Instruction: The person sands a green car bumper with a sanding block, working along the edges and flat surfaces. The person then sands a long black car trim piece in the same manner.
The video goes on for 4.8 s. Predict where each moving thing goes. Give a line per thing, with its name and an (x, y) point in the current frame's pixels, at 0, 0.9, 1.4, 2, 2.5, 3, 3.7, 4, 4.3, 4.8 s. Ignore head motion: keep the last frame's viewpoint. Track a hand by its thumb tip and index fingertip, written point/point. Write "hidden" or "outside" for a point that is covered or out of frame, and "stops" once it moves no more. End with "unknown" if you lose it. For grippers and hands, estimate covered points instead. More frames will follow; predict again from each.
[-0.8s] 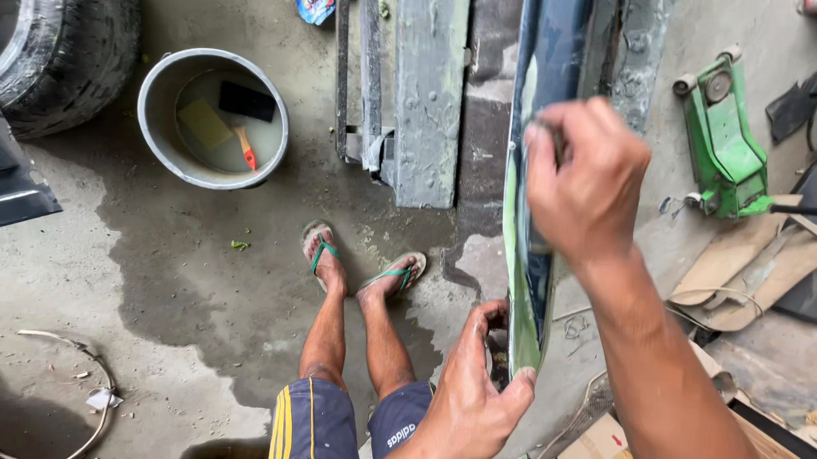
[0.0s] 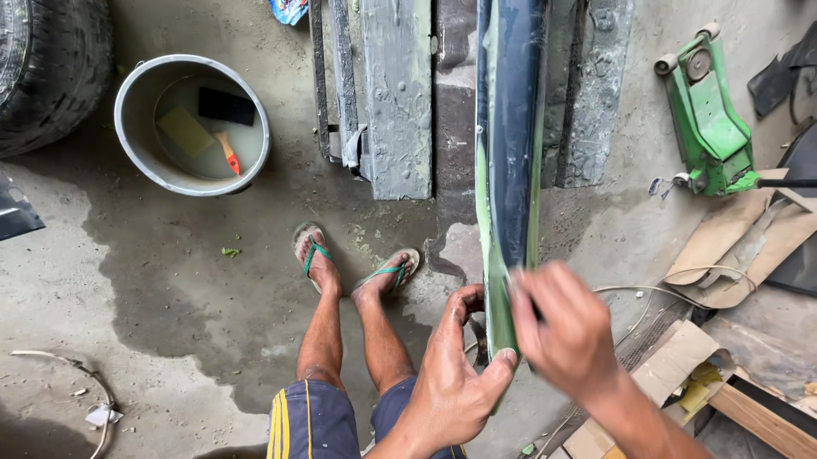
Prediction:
long black and green car trim piece: (511, 140) (513, 143) (522, 182) (520, 193) (519, 195) (514, 190) (513, 186) (515, 189) (512, 193) (513, 183)
folded dark sandpaper: (534, 303) (544, 320) (593, 280) (556, 386) (593, 364) (549, 331) (547, 329) (547, 308) (546, 328) (552, 327)
left hand: (507, 357)/(494, 301) (516, 354)/(501, 299) (529, 358)/(503, 299) (526, 356)/(504, 300) (525, 355)/(507, 301) (517, 351)/(498, 299) stops
right hand: (514, 284)/(513, 286) (527, 301)/(523, 297) (573, 291)/(568, 227) (555, 412)/(521, 328) (567, 372)/(560, 316) (530, 314)/(538, 309) (529, 314)/(548, 308) (521, 294)/(544, 296) (524, 310)/(543, 307) (524, 310)/(545, 312)

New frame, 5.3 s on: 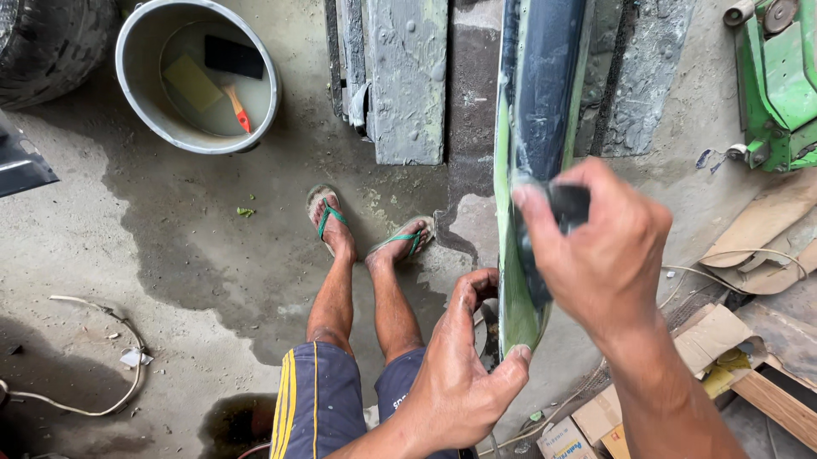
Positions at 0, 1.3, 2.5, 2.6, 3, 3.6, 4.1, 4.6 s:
long black and green car trim piece: (537, 138) (534, 84) (544, 136) (542, 131) (548, 55) (529, 97) (538, 88) (546, 90)
folded dark sandpaper: (557, 214) (549, 253) (567, 238) (568, 298) (582, 103) (569, 233) (542, 241) (548, 215)
left hand: (520, 358)/(504, 289) (506, 364)/(497, 291) (533, 354)/(515, 286) (532, 352)/(517, 285) (531, 362)/(522, 296) (510, 359)/(503, 290) (528, 347)/(514, 284) (534, 351)/(518, 282)
right hand: (522, 205)/(556, 213) (521, 211)/(557, 224) (540, 215)/(571, 226) (543, 271)/(563, 280) (536, 92)/(568, 114) (557, 259)/(572, 247) (528, 253)/(518, 206) (544, 224)/(529, 189)

